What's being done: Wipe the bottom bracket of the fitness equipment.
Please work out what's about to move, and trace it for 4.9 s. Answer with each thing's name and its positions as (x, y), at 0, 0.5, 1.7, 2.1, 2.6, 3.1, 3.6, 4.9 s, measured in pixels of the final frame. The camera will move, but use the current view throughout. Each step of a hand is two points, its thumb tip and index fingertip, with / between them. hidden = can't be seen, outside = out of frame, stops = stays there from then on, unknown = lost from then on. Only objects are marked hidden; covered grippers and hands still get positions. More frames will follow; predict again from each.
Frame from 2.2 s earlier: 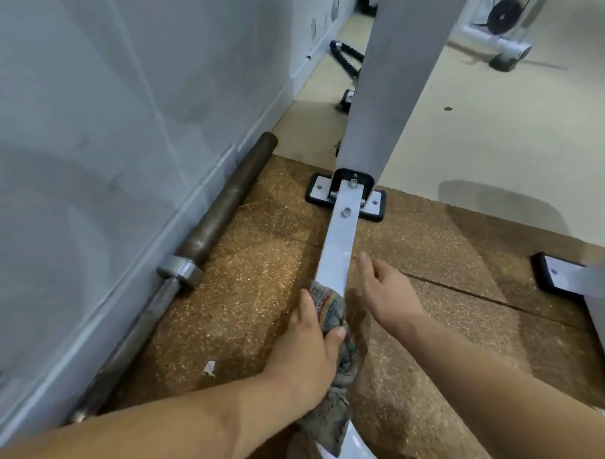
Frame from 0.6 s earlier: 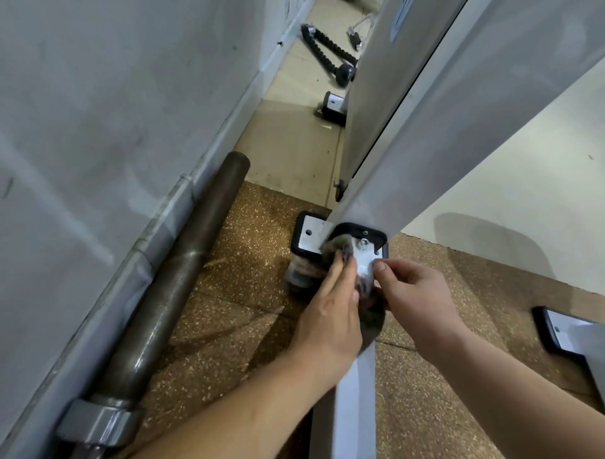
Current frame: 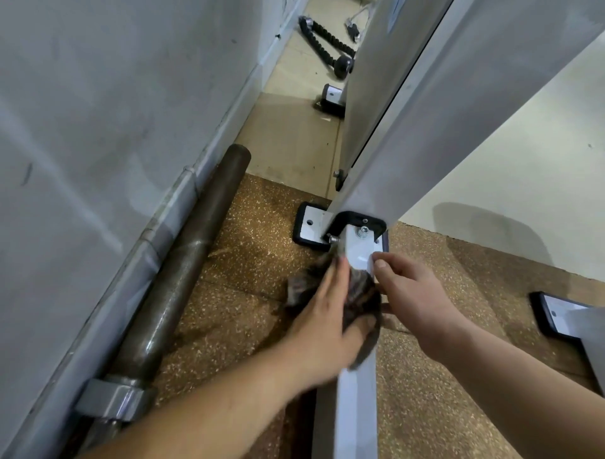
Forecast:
gray-brown cleaning rag: (346, 293) (343, 301) (388, 270) (398, 292) (394, 288) (385, 287) (396, 279) (394, 325)
left hand: (378, 318)/(345, 250) (351, 333)/(370, 288) (375, 306)/(367, 253) (388, 308)/(384, 259) (375, 328)/(388, 277) (375, 325)/(388, 275) (375, 327)/(394, 278) (368, 329)/(378, 274)
right hand: (377, 259)/(364, 257) (381, 276)/(364, 282) (386, 274)/(363, 274) (413, 265)/(395, 274) (390, 280)/(373, 300) (380, 297)/(385, 273) (383, 281)/(393, 247) (384, 317)/(378, 284)

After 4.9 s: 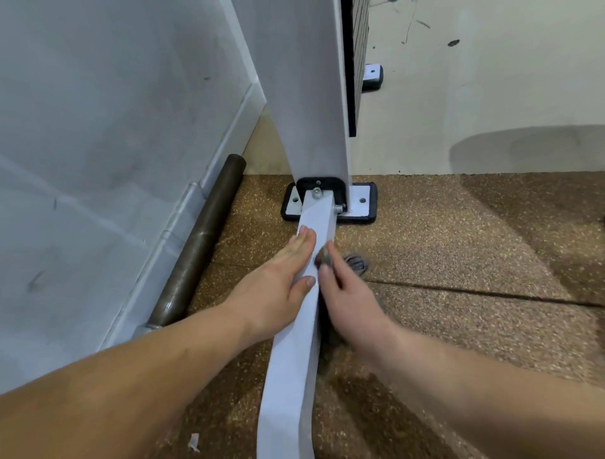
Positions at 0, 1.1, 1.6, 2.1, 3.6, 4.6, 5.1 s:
gray-brown cleaning rag: (342, 270) (320, 368) (314, 354) (335, 321) (292, 189) (289, 194) (287, 205)
left hand: (310, 275)/(312, 225) (284, 370)/(281, 309) (284, 376)/(277, 309) (340, 320)/(353, 289) (294, 202)/(297, 174) (287, 214)/(300, 195) (288, 223)/(297, 203)
right hand: (323, 262)/(325, 236) (303, 382)/(306, 336) (302, 362)/(288, 342) (344, 261)/(308, 274) (304, 195)/(326, 202) stops

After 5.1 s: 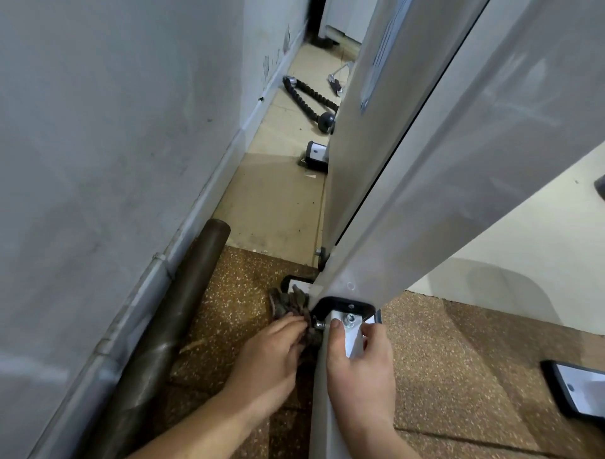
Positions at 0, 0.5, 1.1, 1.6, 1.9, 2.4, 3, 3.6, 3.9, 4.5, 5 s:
gray-brown cleaning rag: (295, 312) (324, 269) (336, 273) (341, 274) (345, 277) (348, 261) (345, 289) (398, 221) (408, 207) (460, 150) (491, 114)
left hand: (296, 338)/(308, 313) (324, 273)/(318, 245) (336, 275)/(332, 242) (333, 282)/(326, 239) (337, 265)/(334, 233) (357, 267)/(339, 222) (332, 278)/(329, 234) (386, 223)/(379, 165) (392, 199)/(383, 149) (450, 144)/(449, 50) (491, 101)/outside
right hand: (335, 320)/(352, 327) (338, 316)/(349, 326) (339, 320)/(347, 336) (343, 323)/(348, 337) (342, 323)/(348, 338) (338, 329)/(348, 330) (342, 324)/(349, 332) (440, 227)/(491, 190) (504, 172)/(510, 180) outside outside

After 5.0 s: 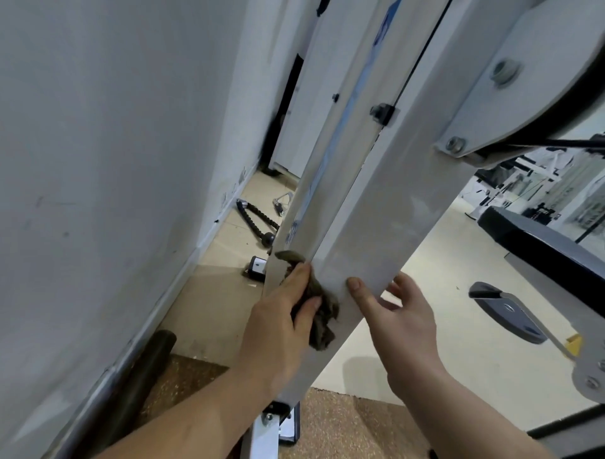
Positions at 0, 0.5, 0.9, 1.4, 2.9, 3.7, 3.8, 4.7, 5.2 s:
gray-brown cleaning rag: (317, 301) (344, 248) (368, 210) (363, 223) (414, 251) (402, 236) (360, 307) (385, 228) (394, 235)
left hand: (317, 295)/(317, 257) (343, 246)/(339, 207) (363, 205)/(356, 165) (360, 231)/(349, 180) (377, 256)/(406, 215) (358, 235)/(393, 193) (337, 288)/(362, 271) (322, 265)/(353, 233) (314, 294)/(314, 264)
right hand: (358, 270)/(377, 255) (378, 232)/(402, 229) (415, 181)/(433, 187) (418, 175)/(438, 180) (442, 192)/(426, 203) (446, 200)/(424, 198) (443, 204)/(427, 196) (350, 258)/(393, 205) (359, 257)/(372, 212)

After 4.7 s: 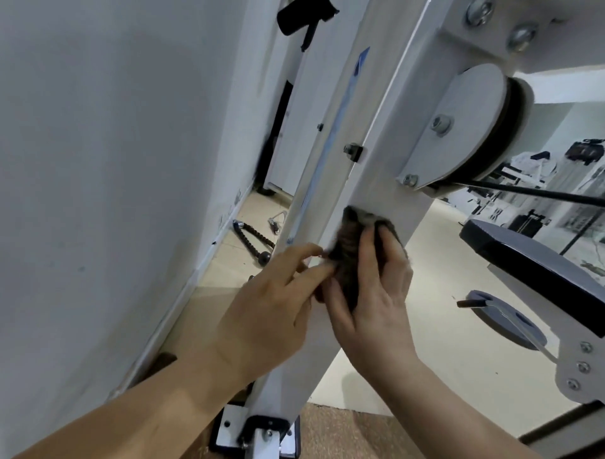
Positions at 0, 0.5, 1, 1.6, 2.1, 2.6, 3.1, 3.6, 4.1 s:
gray-brown cleaning rag: (359, 251) (367, 257) (368, 258) (362, 246) (338, 279) (308, 349) (296, 353) (264, 434) outside
left hand: (306, 286)/(332, 257) (303, 312)/(302, 284) (300, 312)/(304, 291) (299, 308)/(301, 283) (268, 347)/(280, 317) (262, 382)/(261, 361) (243, 415)/(253, 386) (224, 437)/(233, 404) (259, 452)/(258, 415)
right hand: (331, 279)/(365, 231) (338, 277)/(348, 237) (338, 263)/(363, 229) (356, 230)/(368, 191) (317, 280)/(334, 238) (293, 359)/(299, 320) (289, 359)/(281, 333) outside/(261, 435) (323, 424)/(310, 414)

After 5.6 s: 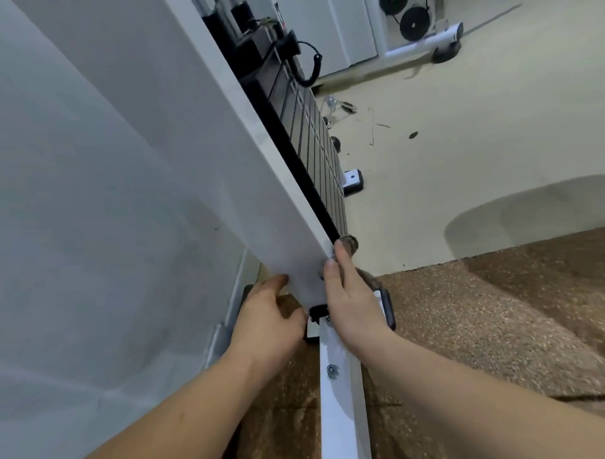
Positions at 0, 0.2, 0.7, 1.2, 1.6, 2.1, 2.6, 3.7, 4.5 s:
gray-brown cleaning rag: (354, 265) (335, 239) (331, 216) (311, 175) (297, 139) outside outside (296, 371) (324, 322)
left hand: (302, 306)/(301, 276) (298, 296)/(282, 265) (278, 289)/(263, 256) (222, 204)/(215, 198) (148, 148)/(127, 125) (88, 71)/(73, 59) (102, 98)/(84, 74) (276, 344)/(289, 322) (336, 335)/(340, 327)
right hand: (328, 256)/(337, 231) (315, 236)/(336, 202) (300, 217)/(325, 177) (278, 175)/(296, 137) (245, 146)/(265, 95) outside (123, 35)/outside (270, 304)/(284, 315) (354, 342)/(360, 364)

